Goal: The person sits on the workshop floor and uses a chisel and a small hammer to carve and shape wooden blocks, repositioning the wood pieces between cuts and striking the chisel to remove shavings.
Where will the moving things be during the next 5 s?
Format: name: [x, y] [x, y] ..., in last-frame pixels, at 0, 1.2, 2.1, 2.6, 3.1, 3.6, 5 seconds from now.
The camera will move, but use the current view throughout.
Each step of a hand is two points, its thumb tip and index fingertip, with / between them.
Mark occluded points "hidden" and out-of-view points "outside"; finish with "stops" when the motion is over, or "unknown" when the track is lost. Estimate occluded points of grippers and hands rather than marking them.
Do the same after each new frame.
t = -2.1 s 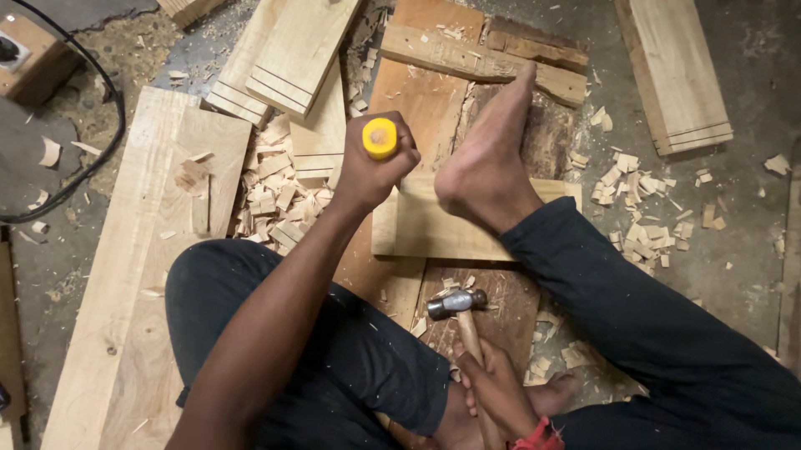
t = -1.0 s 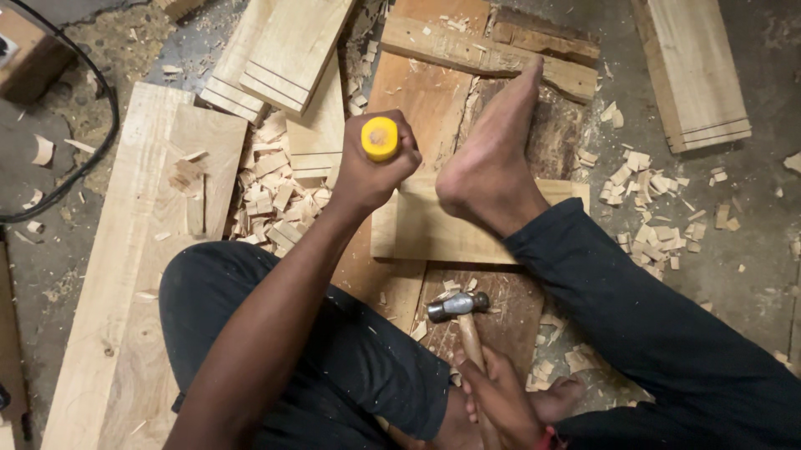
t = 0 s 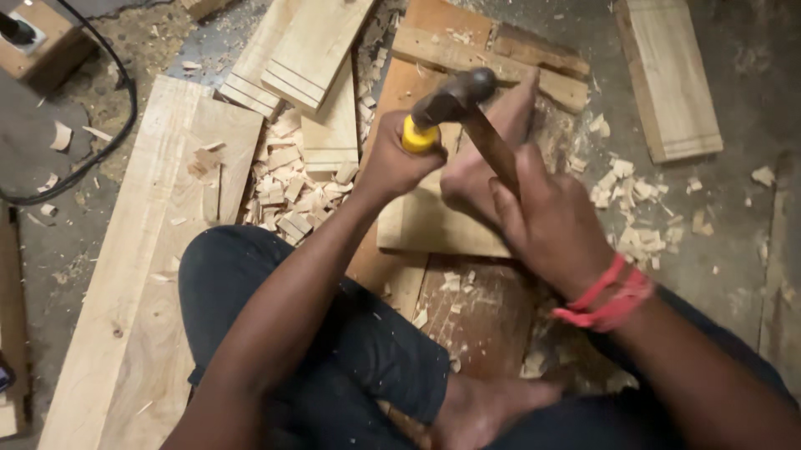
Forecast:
yellow-handled chisel: [417, 139] [422, 147] [416, 160] [414, 170] [413, 179] [412, 181] [412, 213]
ball-peen hammer with wooden handle: [487, 141] [546, 221] [650, 180] [555, 223] [722, 267] [539, 234] [548, 276]
left hand: [446, 151]/[433, 149] [450, 160]/[438, 161] [443, 175]/[430, 175] [443, 180]/[431, 182] [441, 193]/[428, 194] [437, 193]/[427, 192] [443, 226]/[429, 227]
right hand: [496, 181]/[516, 156] [540, 267]/[544, 273] [561, 196]/[561, 179] [559, 272]/[580, 274] [482, 174]/[504, 146] [537, 277]/[553, 280] [542, 325]/[572, 332]

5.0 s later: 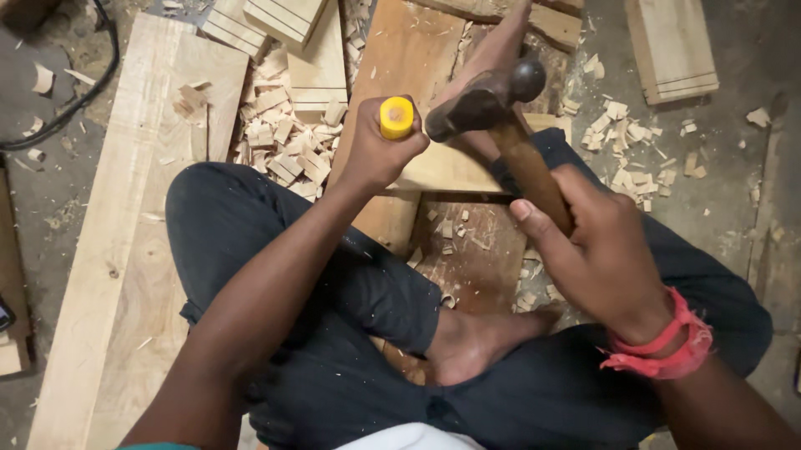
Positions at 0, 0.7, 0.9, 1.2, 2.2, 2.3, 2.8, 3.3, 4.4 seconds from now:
yellow-handled chisel: [396, 124] [398, 135] [399, 131] [399, 149] [383, 67] [384, 67] [382, 54] [395, 61] [403, 63]
ball-peen hammer with wooden handle: [522, 156] [462, 139] [491, 146] [600, 114] [478, 283] [478, 283] [480, 289] [747, 23] [758, 143]
left hand: [426, 137]/[412, 138] [426, 147]/[416, 142] [426, 144]/[418, 144] [425, 161]/[413, 163] [414, 77]/[402, 76] [413, 77]/[403, 76] [412, 65]/[401, 66] [426, 72]/[414, 73] [431, 80]/[419, 75]
right hand: [516, 203]/[545, 211] [482, 184]/[493, 151] [505, 200]/[519, 187] [581, 214]/[611, 216] [470, 299]/[470, 303] [469, 299]/[470, 304] [478, 305]/[470, 294] [713, 159]/[663, 177] [441, 84]/[482, 16]

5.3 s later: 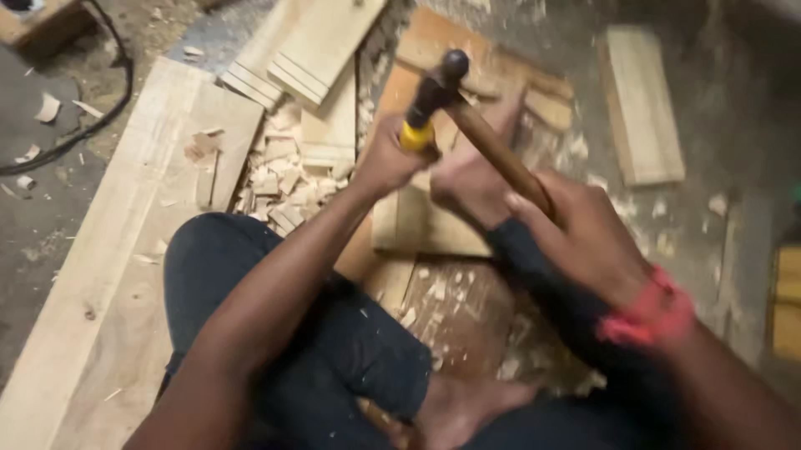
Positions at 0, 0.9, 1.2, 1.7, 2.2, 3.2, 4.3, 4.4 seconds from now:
yellow-handled chisel: [416, 138] [409, 158] [412, 164] [419, 162] [419, 166] [412, 189] [419, 194] [421, 199]
ball-peen hammer with wooden handle: [486, 140] [680, 269] [483, 167] [486, 175] [483, 174] [732, 207] [722, 250] [481, 223]
left hand: [440, 156]/[425, 153] [437, 175]/[425, 172] [440, 175]/[430, 170] [446, 179]/[436, 175] [444, 192]/[436, 183] [438, 204]/[427, 201] [447, 205]/[435, 204] [456, 208]/[452, 202]
right hand: [510, 188]/[526, 189] [651, 226]/[634, 219] [510, 226]/[525, 218] [502, 220]/[511, 205] [500, 224]/[504, 191] [621, 261]/[630, 253] [472, 231]/[508, 167] [499, 261]/[512, 239]

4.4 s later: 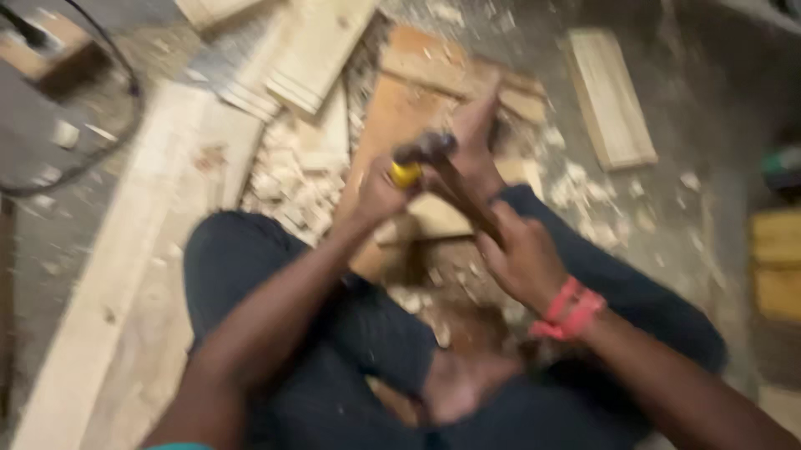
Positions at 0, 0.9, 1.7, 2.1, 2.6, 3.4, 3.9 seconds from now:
yellow-handled chisel: [403, 175] [393, 149] [405, 174] [406, 173] [408, 175] [383, 152] [394, 171]
ball-peen hammer with wooden handle: [459, 190] [530, 253] [480, 157] [692, 203] [687, 235] [523, 257] [660, 194]
left hand: [436, 180]/[432, 176] [422, 160]/[411, 156] [427, 190]/[417, 186] [429, 188]/[419, 185] [431, 190]/[421, 188] [413, 160]/[401, 159] [422, 181]/[410, 180]
right hand: [478, 223]/[488, 202] [513, 317]/[512, 330] [503, 221]/[516, 214] [404, 155]/[455, 103] [521, 171]/[518, 164] [515, 301]/[513, 300] [537, 216]/[548, 212]

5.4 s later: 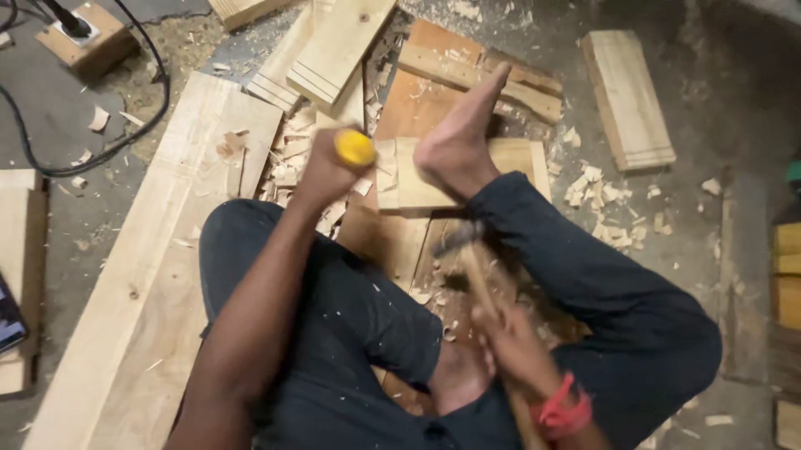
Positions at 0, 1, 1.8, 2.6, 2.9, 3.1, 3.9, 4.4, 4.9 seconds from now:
yellow-handled chisel: [353, 150] [328, 135] [333, 133] [342, 148] [338, 151] [339, 153] [327, 155] [335, 166] [347, 173]
ball-peen hammer with wooden handle: [479, 285] [457, 235] outside [269, 49] [263, 50] outside [297, 95] [307, 95] [276, 85]
left hand: [378, 160]/[368, 156] [314, 117]/[307, 115] [332, 117]/[326, 114] [325, 126]/[318, 124] [330, 134]/[323, 130] [334, 134]/[326, 131] [316, 143]/[315, 138] [329, 151]/[320, 148] [340, 157]/[333, 153]
right hand: [480, 310]/[478, 315] [449, 252]/[450, 239] [266, 35]/outside [303, 74]/[260, 33] [291, 73]/[243, 26] [261, 36]/outside [316, 109]/[277, 79] [327, 116]/[286, 71] [302, 113]/[257, 60]

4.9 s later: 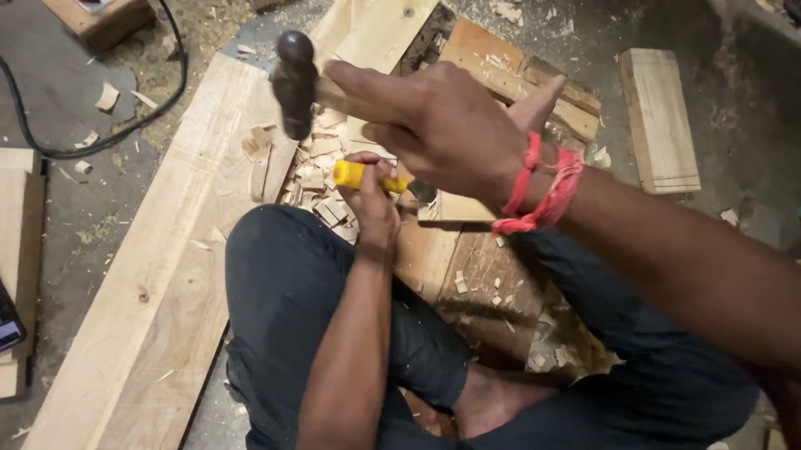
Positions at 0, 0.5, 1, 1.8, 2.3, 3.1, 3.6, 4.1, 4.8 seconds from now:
yellow-handled chisel: [382, 180] [373, 180] [390, 193] [391, 212] [373, 178] [384, 187] [398, 162] [465, 157] [485, 165]
ball-peen hammer with wooden handle: [350, 100] [386, 140] [449, 132] [378, 157] [378, 143] [404, 149] [426, 132] [647, 234] [567, 161]
left hand: [377, 163]/[369, 158] [387, 169]/[383, 158] [381, 178]/[371, 172] [399, 203]/[391, 194] [374, 169]/[365, 163] [401, 173]/[392, 166] [404, 137]/[392, 135] [488, 159]/[480, 156] [500, 171]/[498, 163]
right hand: [372, 132]/[336, 71] [375, 152]/[357, 130] [466, 161]/[449, 114] [377, 181]/[342, 141] [408, 172]/[379, 125] [376, 149]/[350, 118] [432, 154]/[422, 118] [634, 254]/[641, 224] [574, 176]/[583, 153]

